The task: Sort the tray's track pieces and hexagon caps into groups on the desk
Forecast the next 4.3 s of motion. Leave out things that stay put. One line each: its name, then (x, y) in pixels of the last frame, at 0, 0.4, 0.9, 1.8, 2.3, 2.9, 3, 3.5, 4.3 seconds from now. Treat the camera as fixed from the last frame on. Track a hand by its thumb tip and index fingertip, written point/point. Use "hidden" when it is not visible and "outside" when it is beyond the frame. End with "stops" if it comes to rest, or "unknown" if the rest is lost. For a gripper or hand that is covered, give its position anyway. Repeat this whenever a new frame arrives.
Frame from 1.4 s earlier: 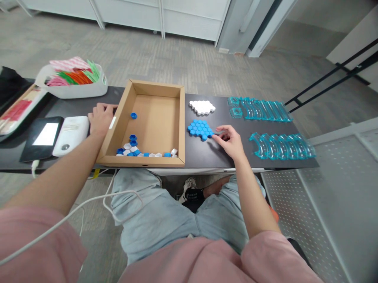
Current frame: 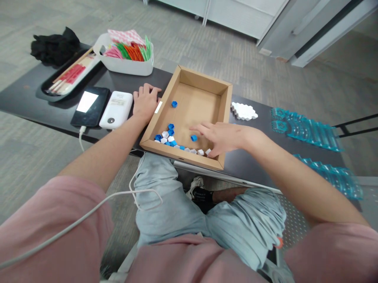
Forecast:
cardboard tray: (191, 118) (191, 118) (191, 118) (190, 122) (190, 126) stops
white hexagon cap: (209, 152) (197, 154) (197, 154) (197, 154) (197, 154) (197, 154) (197, 154) (239, 136) (308, 108)
white hexagon cap: hidden hidden hidden hidden hidden (184, 142) (185, 143) (172, 133) (172, 133)
right hand: (206, 151)/(188, 132) (201, 143)/(190, 125) (188, 149)/(174, 132) (169, 149)/(157, 149) (164, 146)/(160, 144) (176, 140)/(172, 138) (187, 150)/(181, 140) (198, 144)/(194, 134) (275, 110)/(283, 106)

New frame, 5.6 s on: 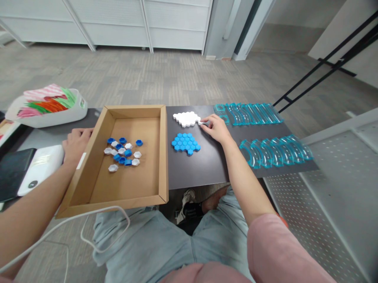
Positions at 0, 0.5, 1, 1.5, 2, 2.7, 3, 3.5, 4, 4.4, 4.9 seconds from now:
white hexagon cap: (136, 162) (136, 162) (136, 162) (136, 162) (136, 162) (145, 142) (201, 110) (204, 126) (203, 123) stops
right hand: (201, 126)/(200, 123) (200, 126)/(198, 124) (200, 126)/(196, 123) (200, 127)/(196, 122) (187, 126)/(186, 126) (147, 147)/(144, 142) (198, 115)/(198, 107) (202, 128)/(204, 125) (202, 125)/(204, 123) (201, 125)/(203, 120) (200, 125)/(201, 119)

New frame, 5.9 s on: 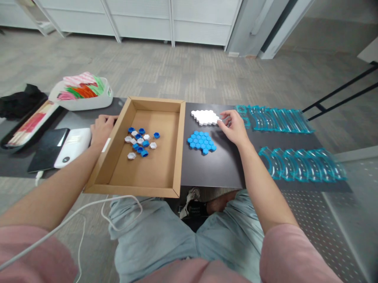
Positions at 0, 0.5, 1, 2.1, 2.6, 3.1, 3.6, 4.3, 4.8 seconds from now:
white hexagon cap: (153, 145) (154, 145) (181, 110) (221, 118) (220, 118) (220, 118) (219, 119) hidden hidden
white hexagon cap: (146, 137) (146, 137) (146, 137) (146, 137) (146, 137) (146, 137) (146, 137) (146, 137) (204, 106)
right hand: (218, 123)/(219, 117) (152, 146)/(151, 144) (180, 110)/(176, 109) (224, 113)/(224, 114) (222, 116)/(222, 118) (222, 116)/(221, 118) (223, 112)/(223, 116) (148, 137)/(145, 138) (203, 109)/(202, 107)

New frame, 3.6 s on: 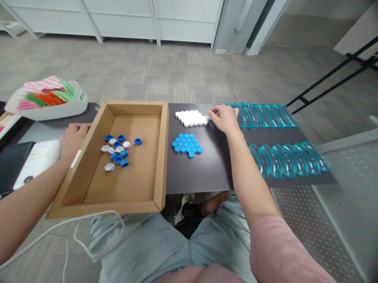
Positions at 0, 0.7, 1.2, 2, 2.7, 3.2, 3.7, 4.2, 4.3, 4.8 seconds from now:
white hexagon cap: (126, 145) (127, 144) (186, 107) (212, 124) (211, 121) stops
right hand: (209, 111)/(209, 115) (128, 144)/(126, 144) (184, 110)/(184, 107) (212, 126)/(214, 124) (212, 125)/(212, 119) (211, 125)/(212, 118) (210, 125)/(212, 117) (206, 119)/(209, 112) (191, 118)/(192, 113) (138, 139)/(133, 141)

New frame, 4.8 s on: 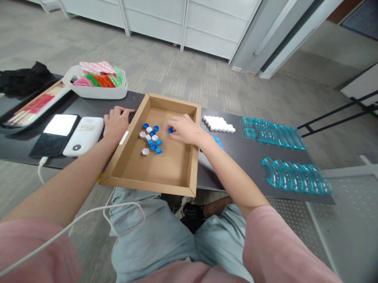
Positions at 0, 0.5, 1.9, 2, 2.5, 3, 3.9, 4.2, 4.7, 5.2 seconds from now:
blue hexagon cap: (170, 130) (231, 139) (224, 145) (224, 144) (223, 145) (224, 145) hidden hidden hidden hidden
blue hexagon cap: (158, 150) (158, 150) (158, 150) (158, 150) (158, 150) (158, 150) (160, 148) (223, 136) (231, 150) (228, 150)
right hand: (173, 133)/(168, 133) (230, 139)/(233, 139) (226, 150)/(224, 142) (225, 149)/(224, 142) (224, 149)/(223, 142) (226, 148)/(225, 140) (159, 150)/(159, 149) (220, 138)/(226, 137) (229, 152)/(233, 149) (229, 154)/(230, 150)

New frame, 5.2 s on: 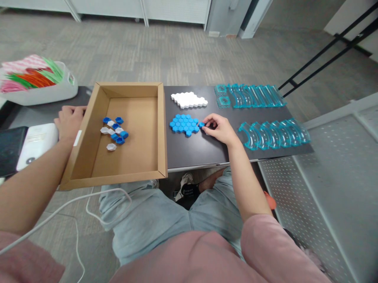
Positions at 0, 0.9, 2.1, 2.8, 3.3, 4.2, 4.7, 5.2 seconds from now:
blue hexagon cap: (124, 134) (124, 134) (124, 134) (124, 134) (124, 134) (171, 108) (203, 107) (201, 107)
left hand: (88, 113)/(87, 110) (88, 113)/(87, 109) (88, 114)/(87, 110) (88, 114)/(88, 109) (87, 113)/(90, 108) (89, 114)/(90, 109) (88, 115)/(88, 110) (81, 111)/(85, 109)
right hand: (202, 129)/(203, 124) (202, 128)/(200, 126) (202, 128)/(199, 126) (204, 129)/(202, 120) (135, 142)/(134, 140) (165, 117)/(174, 111) (198, 112)/(201, 105) (199, 110)/(193, 107)

